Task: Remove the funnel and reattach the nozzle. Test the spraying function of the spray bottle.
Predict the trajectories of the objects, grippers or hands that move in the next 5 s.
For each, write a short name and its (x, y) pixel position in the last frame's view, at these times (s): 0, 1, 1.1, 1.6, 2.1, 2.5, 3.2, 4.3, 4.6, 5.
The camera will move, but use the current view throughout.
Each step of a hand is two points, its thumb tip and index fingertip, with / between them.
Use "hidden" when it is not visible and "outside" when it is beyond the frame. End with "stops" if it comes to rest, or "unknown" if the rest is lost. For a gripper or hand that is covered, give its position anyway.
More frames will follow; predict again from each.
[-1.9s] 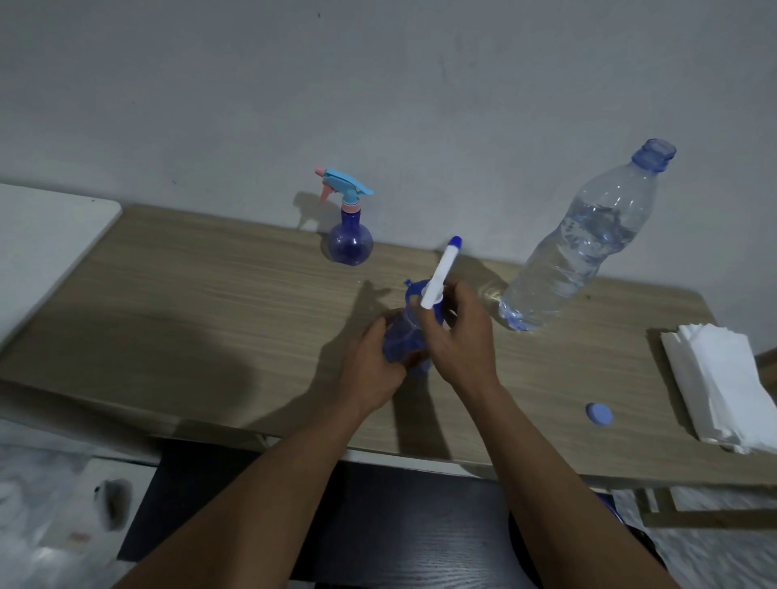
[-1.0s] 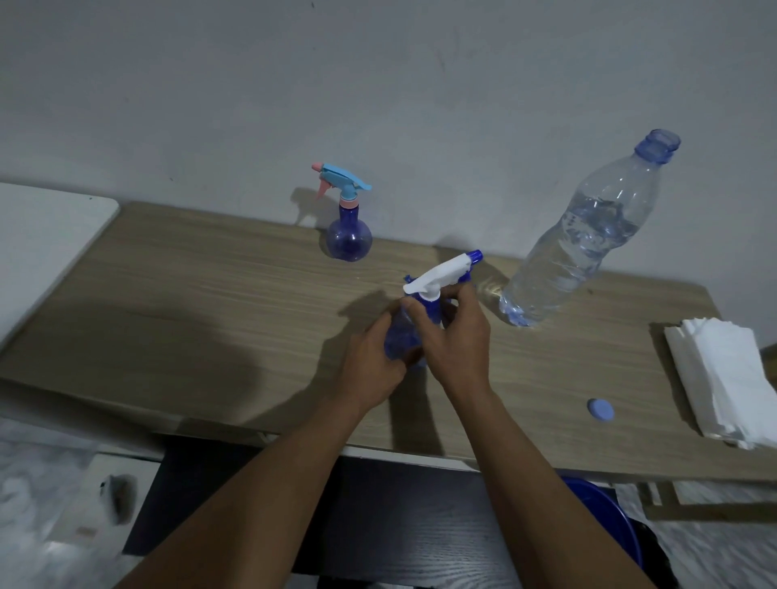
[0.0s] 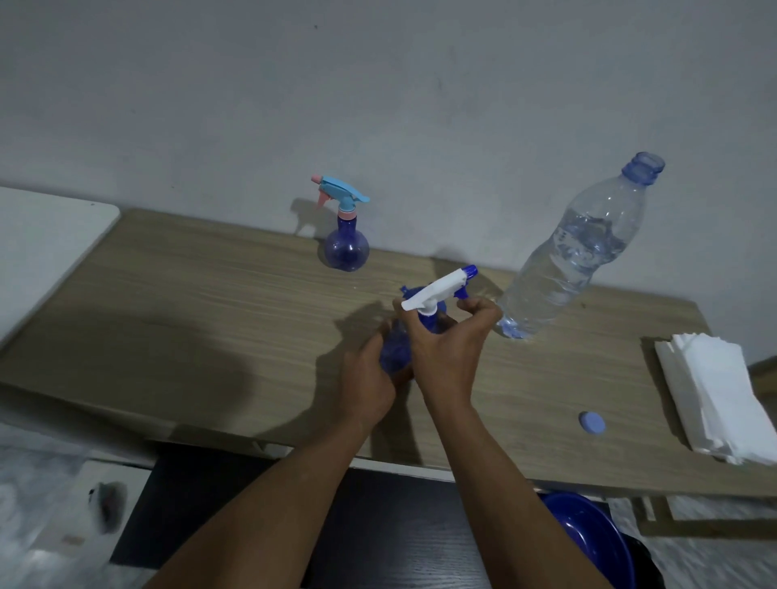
blue spray bottle with white trigger head: (402, 342) (405, 495) (410, 495) (433, 494) (462, 498) (437, 459) (350, 363) (252, 219) stops
left hand: (402, 359)/(396, 324) (233, 416)/(183, 394) (234, 423)/(180, 401) (244, 431)/(192, 410) (251, 449)/(199, 423) (310, 468)/(267, 411) (370, 405)/(328, 346) (243, 230)/(241, 204) (234, 245)/(222, 214) (315, 247)/(311, 244)
right hand: (403, 307)/(456, 299) (321, 438)/(334, 437) (321, 443)/(334, 431) (341, 450)/(353, 448) (378, 456)/(388, 450) (391, 400)/(395, 387) (356, 301)/(331, 256) (241, 172)/(238, 155) (236, 157)/(249, 128) (334, 205)/(338, 179)

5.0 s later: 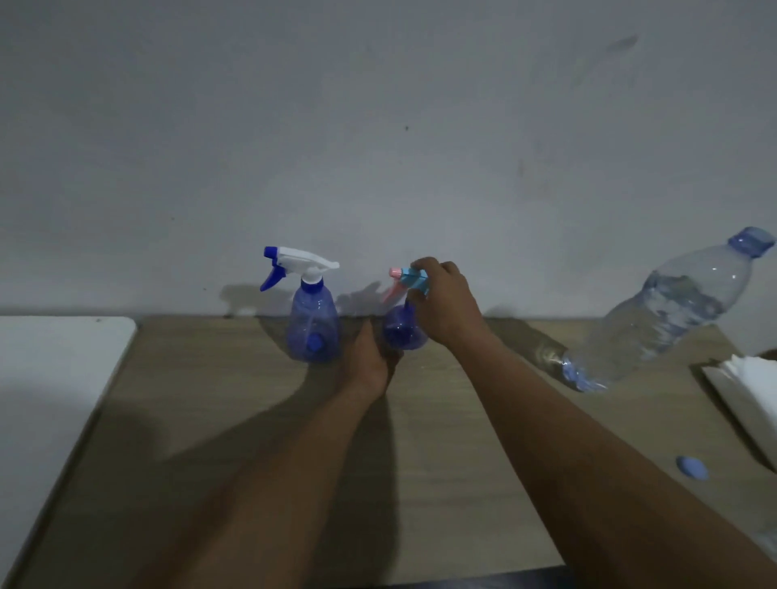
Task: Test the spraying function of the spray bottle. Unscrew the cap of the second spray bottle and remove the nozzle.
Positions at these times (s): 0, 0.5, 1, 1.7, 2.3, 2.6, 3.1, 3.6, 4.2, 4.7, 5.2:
small round purple-blue bottle: (403, 328) (429, 369) (507, 441) (494, 452) (482, 454) (483, 455) (481, 452) (487, 447) (495, 445) (493, 445) (481, 443)
light blue and pink spray nozzle: (410, 281) (444, 321) (563, 414) (561, 425) (565, 436) (571, 436) (575, 434) (580, 436) (739, 364) (590, 445) (605, 449)
left hand: (393, 338)/(383, 333) (440, 373)/(437, 370) (524, 467)/(511, 427) (530, 479)/(524, 450) (531, 481)/(524, 460) (535, 484)/(524, 453) (537, 482)/(521, 454) (539, 484)/(518, 462) (554, 483)/(533, 447) (545, 480)/(536, 444) (534, 474)/(516, 439)
right hand: (416, 294)/(413, 265) (454, 332)/(448, 320) (560, 426)/(559, 416) (542, 443)/(549, 423) (543, 446)/(549, 418) (544, 450)/(543, 427) (539, 445)/(539, 430) (553, 436)/(552, 394) (667, 359)/(674, 324) (575, 445)/(570, 427) (569, 437)/(577, 402)

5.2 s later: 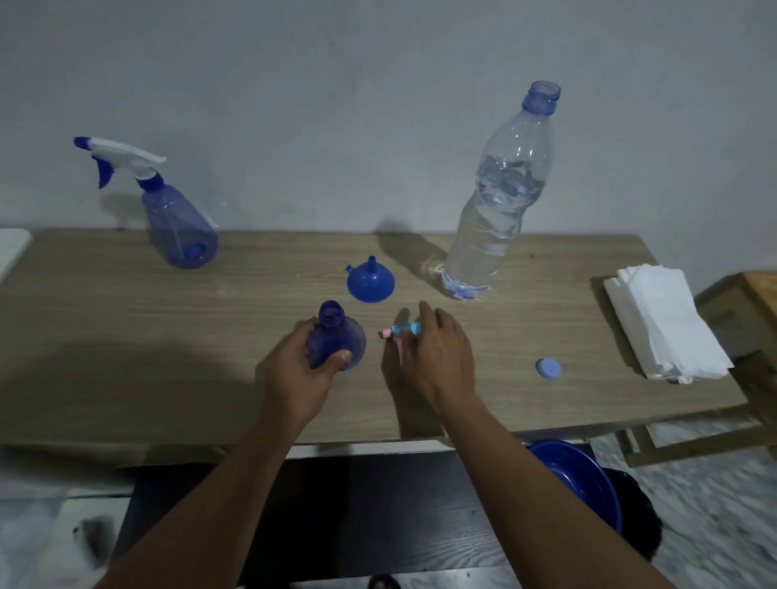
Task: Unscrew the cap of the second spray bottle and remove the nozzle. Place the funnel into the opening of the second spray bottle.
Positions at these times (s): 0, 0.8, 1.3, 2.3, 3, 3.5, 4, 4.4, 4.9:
small round purple-blue bottle: (335, 340) (332, 340) (330, 342) (328, 344) (330, 347) (333, 348) (328, 342) (338, 346) (352, 341)
blue plastic funnel: (370, 281) (362, 254) (344, 272) (332, 278) (315, 297) (319, 294) (320, 293) (324, 294) (335, 293)
left hand: (348, 356)/(333, 324) (342, 358)/(327, 326) (342, 357)/(328, 325) (342, 356)/(326, 326) (342, 355)/(327, 328) (337, 353)/(327, 331) (341, 363)/(316, 322) (374, 312)/(280, 261) (374, 303)/(304, 263)
right hand: (405, 330)/(425, 300) (350, 256)/(376, 219) (337, 281)/(356, 224) (324, 321)/(339, 245) (310, 336)/(332, 268) (303, 336)/(335, 282) (307, 304)/(346, 253) (461, 217)/(509, 190) (469, 186)/(536, 148)

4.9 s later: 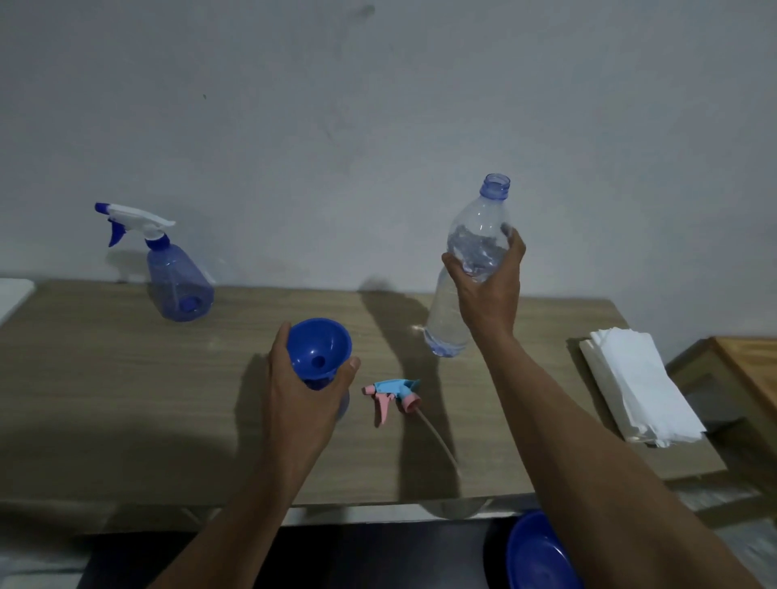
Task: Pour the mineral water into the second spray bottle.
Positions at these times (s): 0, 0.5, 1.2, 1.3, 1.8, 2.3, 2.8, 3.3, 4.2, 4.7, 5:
small round purple-blue bottle: (333, 396) (333, 399) (333, 417) (333, 417) (331, 420) (330, 423) (329, 423) (330, 421) (330, 409) stops
blue plastic funnel: (318, 349) (315, 347) (315, 360) (313, 359) (312, 361) (311, 363) (310, 365) (311, 364) (310, 354) stops
clear plastic water bottle: (469, 267) (481, 271) (469, 385) (469, 390) (487, 387) (498, 384) (497, 394) (491, 391) (415, 270) stops
left hand: (355, 359)/(292, 320) (353, 361)/(297, 323) (353, 371)/(309, 332) (352, 371)/(309, 331) (353, 375)/(311, 331) (349, 376)/(318, 338) (354, 378)/(313, 332) (352, 377)/(316, 336) (351, 367)/(302, 327) (349, 364)/(293, 322) (353, 361)/(273, 317)
right hand: (445, 254)/(503, 224) (453, 249)/(494, 179) (416, 372)/(376, 290) (416, 376)/(373, 298) (419, 378)/(370, 303) (424, 377)/(373, 304) (425, 387)/(371, 316) (423, 384)/(371, 309) (396, 261)/(438, 194) (394, 266)/(447, 204) (404, 281)/(472, 217)

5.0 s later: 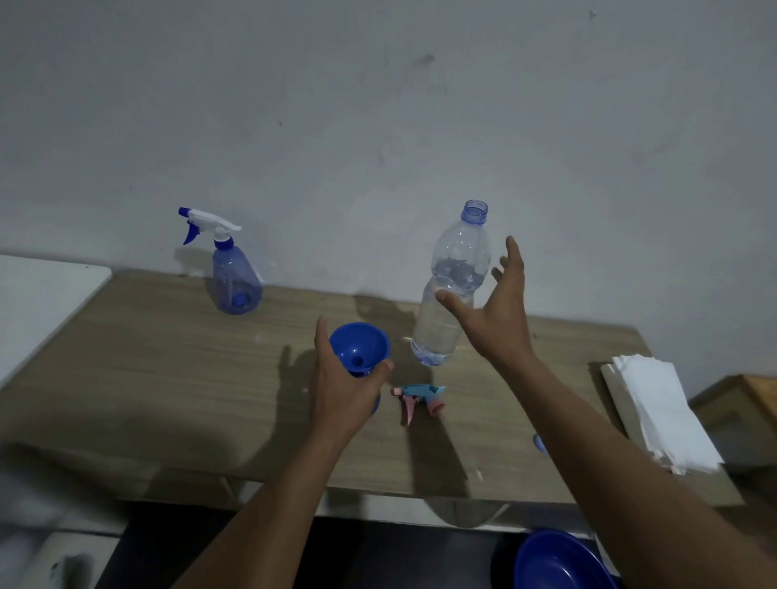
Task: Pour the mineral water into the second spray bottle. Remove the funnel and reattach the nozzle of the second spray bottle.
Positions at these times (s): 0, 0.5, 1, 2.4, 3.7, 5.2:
small round purple-blue bottle: (370, 400) (352, 391) (354, 396) (342, 397) stops
light blue and pink spray nozzle: (421, 396) (421, 396) (421, 396) (421, 396) (367, 276) (334, 352)
left hand: (391, 362)/(323, 317) (369, 405)/(346, 378) (364, 399)/(348, 377) (348, 411)/(341, 385) stops
right hand: (442, 294)/(507, 242) (329, 363)/(365, 327) (335, 369)/(354, 318) (372, 370)/(384, 330) (362, 290)/(374, 272) (335, 369)/(341, 355)

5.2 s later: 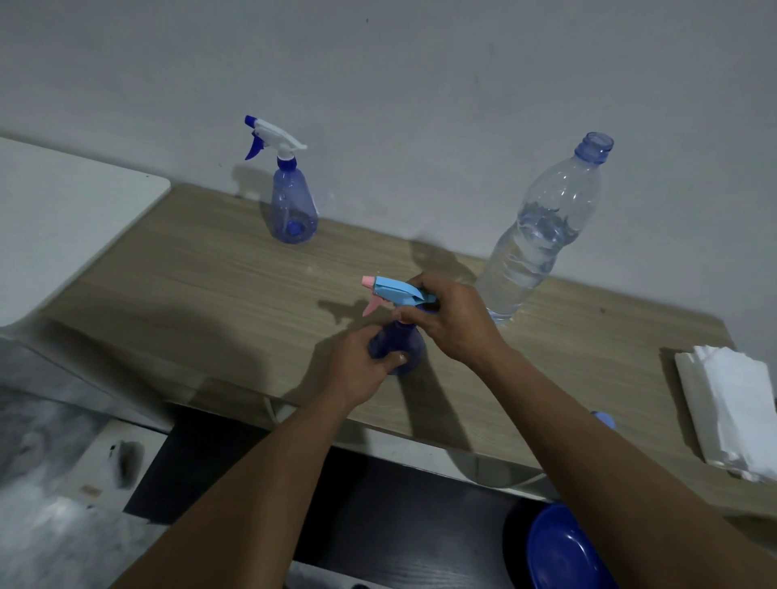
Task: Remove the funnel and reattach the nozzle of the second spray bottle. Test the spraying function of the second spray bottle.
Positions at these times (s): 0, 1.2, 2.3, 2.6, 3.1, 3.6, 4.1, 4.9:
small round purple-blue bottle: (398, 346) (397, 347) (387, 342) (384, 344) (384, 343) (387, 343) (390, 344) (419, 426)
light blue and pink spray nozzle: (398, 293) (405, 293) (414, 293) (415, 295) (415, 297) (418, 298) (419, 299) (392, 329)
left hand: (404, 356)/(396, 334) (392, 359)/(394, 336) (400, 358)/(400, 331) (393, 362)/(397, 338) (392, 360)/(399, 335) (390, 359)/(402, 331) (391, 357)/(404, 340) (273, 363)/(241, 333)
right hand: (397, 310)/(404, 296) (399, 313)/(404, 308) (401, 318)/(404, 308) (392, 319)/(414, 308) (391, 315)/(408, 311) (402, 316)/(402, 318) (402, 321)/(407, 317) (383, 353)/(375, 349)

